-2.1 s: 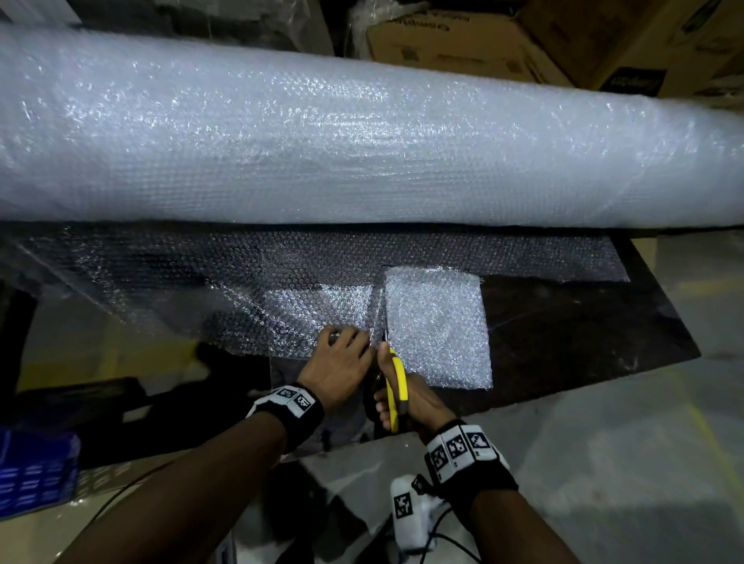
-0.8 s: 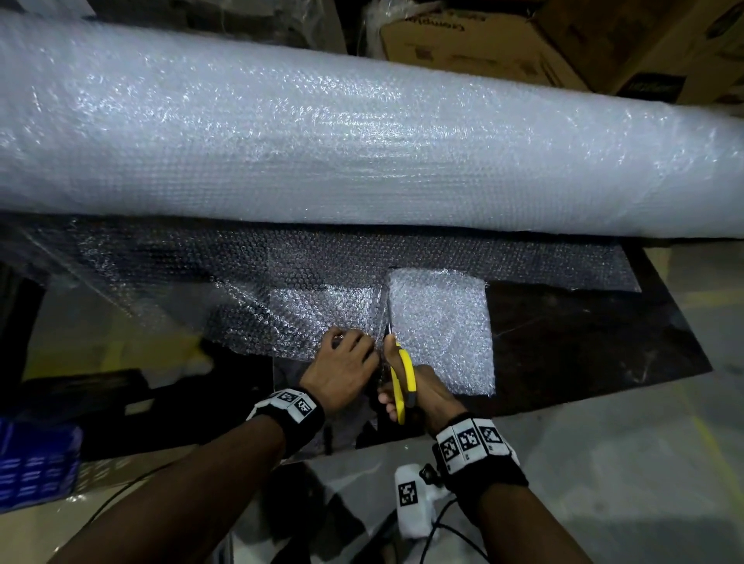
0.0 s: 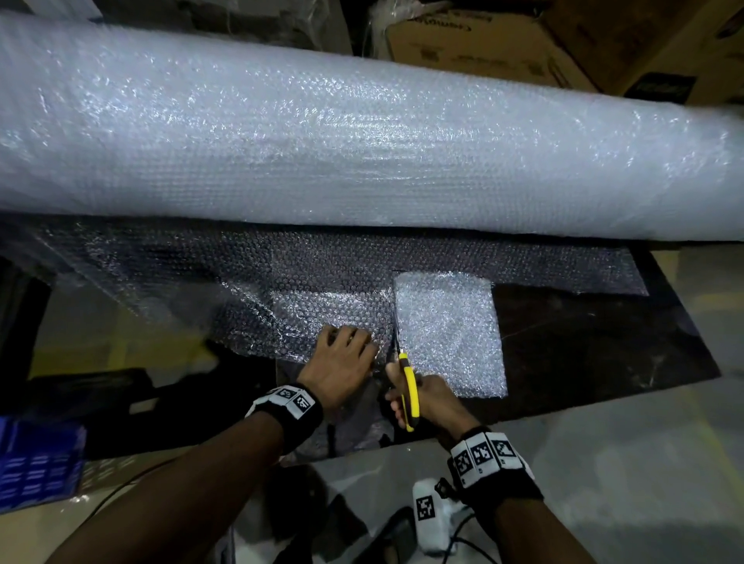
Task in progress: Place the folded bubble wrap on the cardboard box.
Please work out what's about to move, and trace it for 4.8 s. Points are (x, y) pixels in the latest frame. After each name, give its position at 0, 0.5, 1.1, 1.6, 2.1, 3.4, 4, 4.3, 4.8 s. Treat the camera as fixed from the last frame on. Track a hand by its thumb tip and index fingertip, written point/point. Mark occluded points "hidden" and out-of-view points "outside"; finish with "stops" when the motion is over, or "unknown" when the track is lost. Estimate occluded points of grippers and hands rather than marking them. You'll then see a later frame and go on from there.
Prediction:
yellow-handled scissors: (406, 372) (404, 370) (405, 366) (405, 356) (404, 348) (405, 344) (405, 336) (405, 332) (407, 327)
right hand: (384, 363)/(388, 398) (392, 384)/(393, 394) (403, 357)/(390, 394) (400, 351)/(392, 392) (397, 336)/(388, 379) (387, 328)/(393, 372) (388, 317)/(393, 360) (387, 315)/(396, 368) (388, 306)/(398, 362)

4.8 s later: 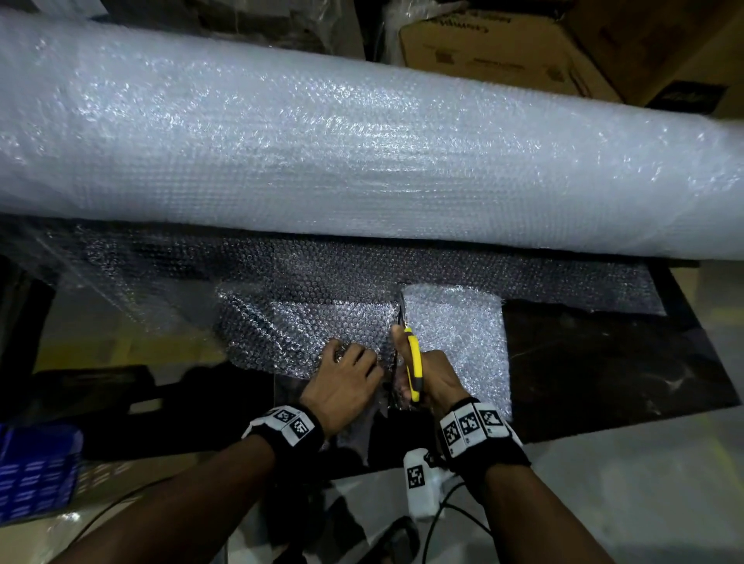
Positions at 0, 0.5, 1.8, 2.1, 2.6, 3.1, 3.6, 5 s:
yellow-handled scissors: (412, 347) (414, 341) (424, 349) (458, 361) (569, 370) (558, 369) (561, 377) (578, 378)
left hand: (369, 381)/(368, 374) (368, 382)/(367, 374) (361, 380)/(365, 372) (350, 391)/(359, 374) (396, 422)/(387, 378) (436, 434)/(415, 414) (435, 398)/(424, 369) (427, 378)/(424, 338)
right hand: (392, 324)/(401, 383) (394, 317)/(403, 369) (410, 329)/(408, 377) (439, 364)/(430, 385) (556, 390)/(569, 405) (561, 386)/(567, 383) (573, 394)/(570, 383) (497, 366)/(520, 382)

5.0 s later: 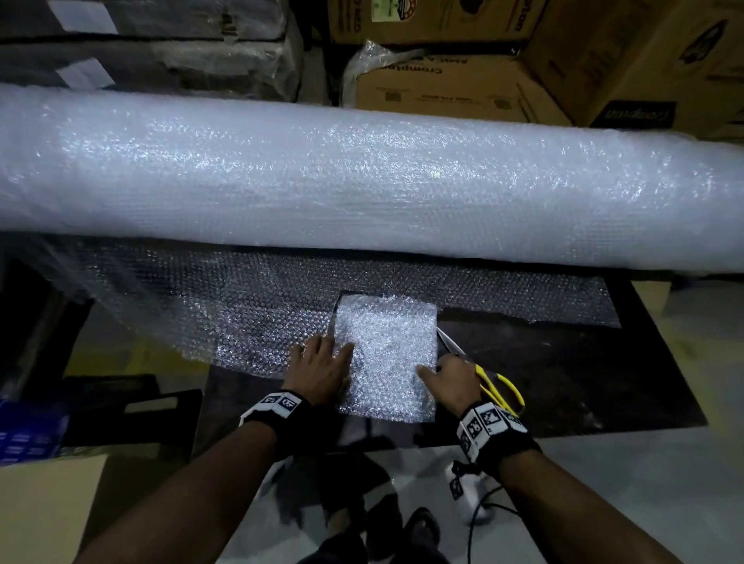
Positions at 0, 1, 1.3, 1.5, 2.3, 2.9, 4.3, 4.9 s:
single cut bubble wrap piece: hidden hidden hidden hidden (385, 343) (359, 346) (414, 336) (516, 357)
left hand: (347, 375)/(349, 338) (351, 381)/(350, 347) (351, 381)/(351, 347) (351, 384)/(349, 349) (368, 356)/(398, 337) (355, 337)/(355, 335) (460, 307)/(432, 332) (492, 316)/(472, 312)
right hand: (417, 367)/(437, 383) (433, 369)/(439, 364) (431, 378)/(431, 367) (424, 370)/(424, 366) (402, 370)/(398, 370) (408, 381)/(396, 357) (450, 360)/(442, 348) (553, 355)/(549, 362)

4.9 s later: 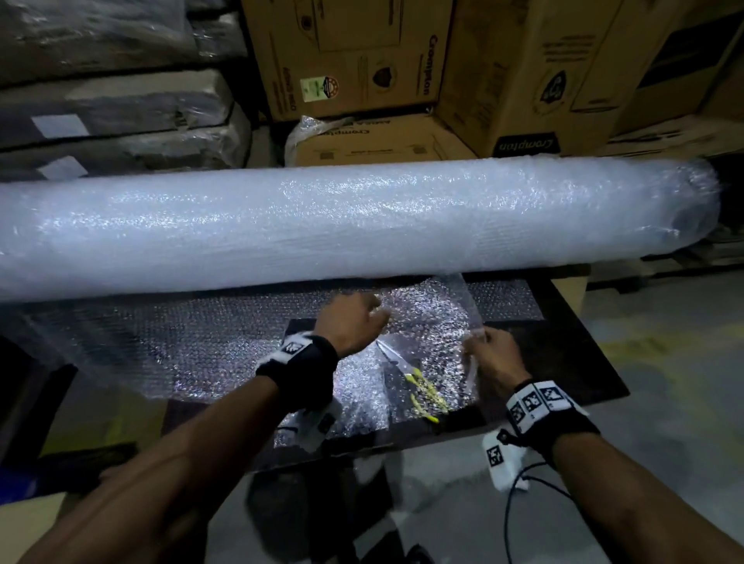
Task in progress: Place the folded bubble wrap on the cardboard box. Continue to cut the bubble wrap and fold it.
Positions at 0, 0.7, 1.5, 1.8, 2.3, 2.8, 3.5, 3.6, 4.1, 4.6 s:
folded bubble wrap stack: (349, 390) (349, 390) (349, 390) (334, 381) (340, 382) (284, 380) outside outside outside outside
single cut bubble wrap piece: (428, 347) (481, 379) (499, 375) stops
left hand: (391, 310)/(382, 312) (398, 401)/(388, 377) (338, 397)/(331, 378) (308, 416)/(300, 393) (285, 407)/(280, 413) (217, 411)/(175, 399) outside outside outside (116, 419)/(104, 389)
right hand: (466, 343)/(463, 350) (524, 368)/(523, 376) (465, 354)/(468, 344) (373, 393)/(389, 380) (340, 389)/(355, 389) (283, 386)/(287, 368) outside outside outside (172, 336)/(177, 325)

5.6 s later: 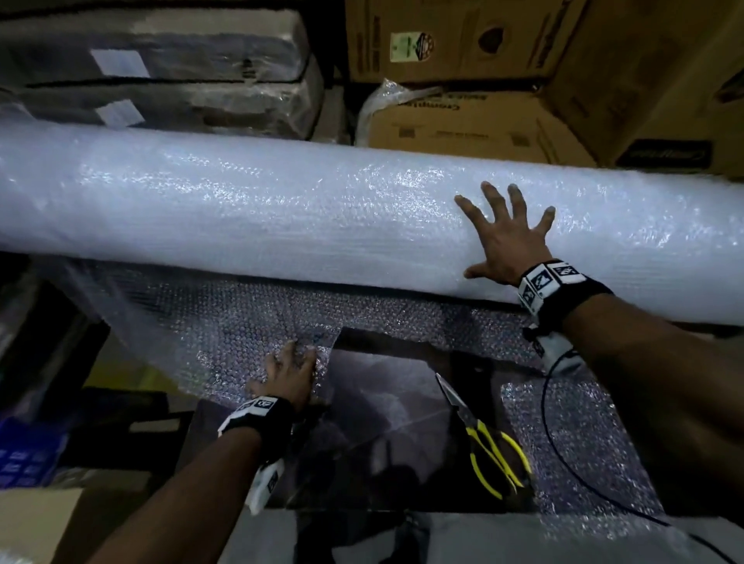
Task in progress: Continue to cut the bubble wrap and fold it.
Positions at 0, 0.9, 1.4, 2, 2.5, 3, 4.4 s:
yellow-handled scissors: (479, 433) (479, 433) (479, 433) (479, 433) (475, 431) (514, 448) hidden
large bubble wrap roll: (372, 219) (454, 222) (462, 220) (469, 228) (480, 241) stops
left hand: (330, 402)/(314, 346) (440, 404)/(429, 356) (450, 391)/(441, 350) (424, 433)/(422, 412) (422, 449)/(430, 412) (436, 453)/(441, 415) (405, 441)/(385, 406)
right hand: (465, 279)/(463, 198) (584, 277)/(589, 202) (614, 272)/(619, 193) (586, 289)/(597, 231) (476, 473)/(488, 449) (529, 488)/(536, 461) (544, 360)/(555, 344)

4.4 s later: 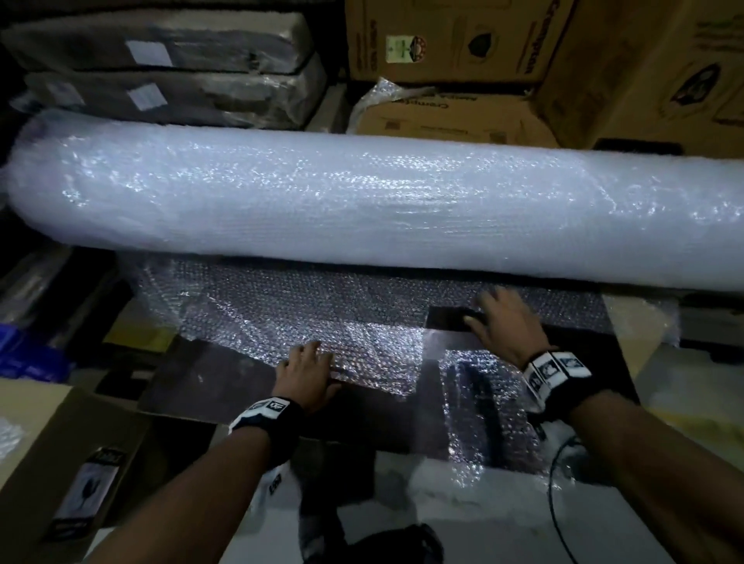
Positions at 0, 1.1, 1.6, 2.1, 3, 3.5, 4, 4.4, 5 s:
large bubble wrap roll: (407, 203) (377, 198) (375, 198) (351, 201) (351, 201) (338, 183) (339, 190) (338, 201) (348, 198)
left hand: (341, 383)/(331, 354) (367, 366)/(353, 323) (309, 352)/(286, 318) (231, 368)/(218, 333) (244, 343)/(235, 308) (263, 344)/(249, 306) (261, 358)/(243, 320) (260, 383)/(241, 341) (307, 384)/(305, 335)
right hand: (470, 322)/(483, 310) (430, 240)/(432, 169) (406, 235)/(418, 171) (320, 368)/(326, 330) (306, 305)/(318, 271) (312, 236)/(304, 199) (321, 246)/(307, 205) (325, 266)/(308, 226) (332, 259)/(319, 210)

